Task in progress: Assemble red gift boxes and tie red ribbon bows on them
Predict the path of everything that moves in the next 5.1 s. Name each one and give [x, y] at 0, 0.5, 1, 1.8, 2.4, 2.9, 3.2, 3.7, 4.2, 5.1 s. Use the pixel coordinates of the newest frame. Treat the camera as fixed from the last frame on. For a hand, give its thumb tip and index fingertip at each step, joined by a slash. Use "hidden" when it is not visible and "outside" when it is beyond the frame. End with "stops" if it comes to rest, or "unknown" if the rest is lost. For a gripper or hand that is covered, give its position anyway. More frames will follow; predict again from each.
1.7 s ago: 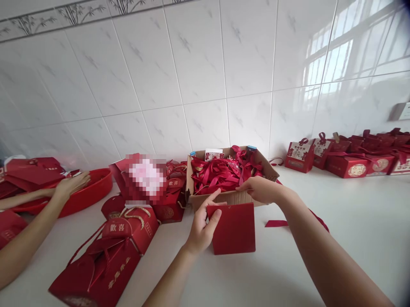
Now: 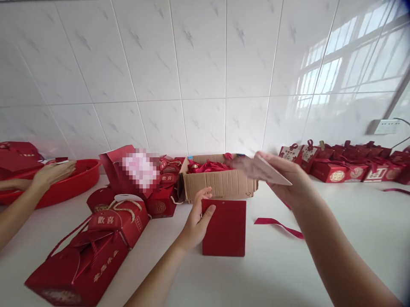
white card with cartoon couple: [264, 170] [238, 201] [221, 209] [223, 218] [224, 217] [224, 216] [224, 217] [223, 216] stops
left hand: [213, 205]/[214, 193] [212, 205]/[214, 202] [198, 207]/[213, 202] [215, 207]/[214, 203] [214, 206]/[213, 202] [217, 207]/[211, 198] [217, 205]/[217, 204] [217, 204]/[214, 207] [217, 203]/[215, 208] [218, 199]/[215, 204]
right hand: [261, 158]/[255, 159] [241, 188]/[237, 191] [235, 192]/[228, 206] [229, 208]/[227, 202] [227, 207]/[226, 200] [227, 207]/[233, 206] [251, 170]/[232, 179] [246, 190]/[233, 183] [251, 195]/[240, 197] [237, 166]/[234, 163]

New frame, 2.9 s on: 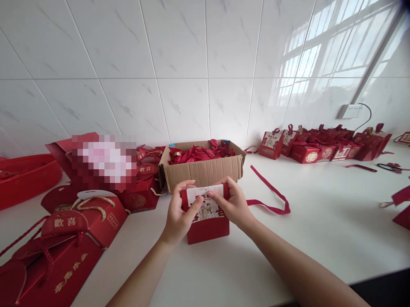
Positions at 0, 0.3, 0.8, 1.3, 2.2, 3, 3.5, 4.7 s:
red triangular gift box: [208, 216] [208, 217] [206, 216] [208, 215] [206, 214] [222, 238] stops
white card with cartoon couple: [206, 203] [207, 204] [206, 203] [206, 204] [205, 201] [222, 227] stops
short red strap: hidden hidden hidden hidden [215, 148] [227, 195] [222, 200] [225, 197]
left hand: [199, 195]/[193, 186] [199, 193]/[200, 192] [199, 192]/[196, 196] [199, 191]/[197, 196] [199, 187]/[198, 192] [212, 213]/[211, 219] [211, 209]/[209, 218] [211, 211]/[209, 218]
right hand: [209, 194]/[216, 192] [233, 154]/[214, 165] [229, 175]/[217, 170] [235, 180]/[223, 182] [220, 151]/[217, 149] [229, 188]/[225, 189] [221, 194]/[220, 191] [223, 193]/[223, 192]

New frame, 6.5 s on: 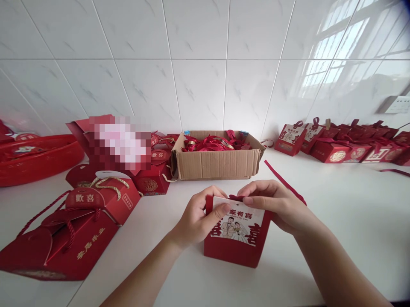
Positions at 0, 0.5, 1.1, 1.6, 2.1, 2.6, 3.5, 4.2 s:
red triangular gift box: [236, 234] [233, 232] [229, 222] [237, 215] [235, 214] [244, 212] [250, 211] [250, 215]
white card with cartoon couple: [237, 222] [234, 220] [230, 210] [236, 203] [234, 202] [240, 202] [245, 203] [245, 204]
short red strap: [236, 198] [235, 197] [228, 189] [205, 196] [216, 185] [225, 179] [228, 176] [228, 181]
left hand: [229, 205]/[224, 209] [228, 203]/[224, 207] [209, 180]/[225, 190] [202, 191]/[203, 208] [212, 187]/[210, 199] [222, 189]/[219, 190] [223, 184]/[222, 184] [225, 192]/[220, 182]
right hand: [245, 201]/[242, 199] [245, 211]/[241, 199] [239, 196]/[236, 181] [243, 191]/[240, 178] [242, 189]/[239, 174] [241, 192]/[239, 178] [241, 195]/[238, 181] [237, 195]/[238, 185]

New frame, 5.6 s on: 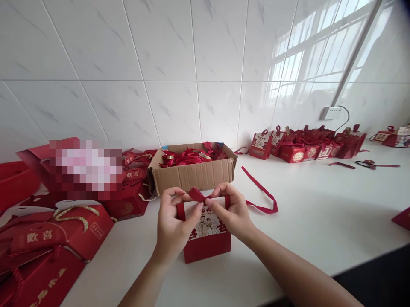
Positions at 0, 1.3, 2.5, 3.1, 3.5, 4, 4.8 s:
red triangular gift box: [207, 231] [207, 227] [283, 152] stops
white card with cartoon couple: [206, 220] [206, 215] [284, 148] stops
short red strap: [197, 195] [198, 193] [285, 139] stops
red gift box with pink card: [85, 171] [85, 171] [85, 171] [83, 171] [90, 166] [206, 207] [209, 222]
left hand: [203, 204]/[185, 196] [193, 208]/[187, 196] [206, 211]/[205, 209] [100, 164]/[56, 154] [72, 153]/outside [201, 197]/[178, 170] [199, 203]/[197, 209]
right hand: [208, 201]/[215, 199] [221, 248]/[216, 210] [255, 202]/[249, 199] [219, 202]/[211, 201] [222, 197]/[217, 188] [221, 191]/[221, 172] [214, 197]/[217, 200]

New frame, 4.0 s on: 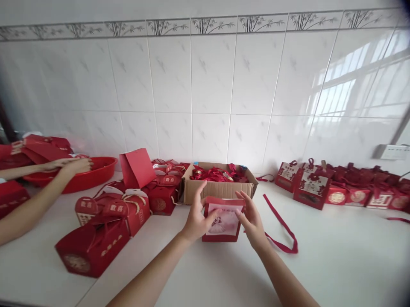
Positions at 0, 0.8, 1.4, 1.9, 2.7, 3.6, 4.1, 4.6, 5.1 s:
red gift box with pink card: [222, 220] [222, 234] [230, 241] [231, 255] [231, 256] [229, 255] [231, 229] [229, 221] [228, 214]
gold strap with stud: hidden hidden [200, 167] [200, 167] [195, 167] [202, 170] [198, 198] [211, 225] [215, 227]
left hand: [220, 208]/[206, 183] [217, 213]/[215, 218] [205, 192]/[207, 193] [202, 203]/[206, 204] [195, 171]/[194, 172] [196, 170]/[197, 173] [194, 193]/[195, 197] [215, 215]/[212, 222] [218, 227]/[217, 234]
right hand: [237, 208]/[240, 192] [230, 211]/[232, 215] [240, 205]/[242, 191] [235, 210]/[231, 199] [233, 210]/[234, 199] [233, 211]/[234, 198] [239, 208]/[240, 209] [238, 212]/[235, 204] [226, 226]/[221, 226]

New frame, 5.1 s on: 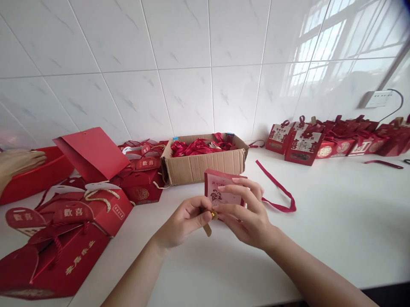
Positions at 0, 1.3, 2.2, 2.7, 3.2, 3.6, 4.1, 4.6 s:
red gift box with pink card: [222, 193] [224, 198] [219, 212] [219, 212] [219, 212] [220, 214] [219, 215] [232, 204]
gold strap with stud: [208, 224] [200, 197] [202, 203] [203, 203] [203, 203] [201, 204] [192, 207] [206, 192]
left hand: [212, 212]/[213, 220] [204, 194]/[204, 197] [210, 201]/[213, 204] [212, 203]/[213, 205] [210, 204]/[213, 205] [209, 202]/[207, 205] [208, 202]/[199, 185] [188, 190]/[187, 194]
right hand: [223, 209]/[216, 211] [230, 186]/[241, 167] [223, 197]/[225, 196] [225, 204]/[224, 204] [224, 204]/[225, 206] [224, 208]/[223, 209] [225, 207]/[230, 208] [236, 192]/[244, 192]

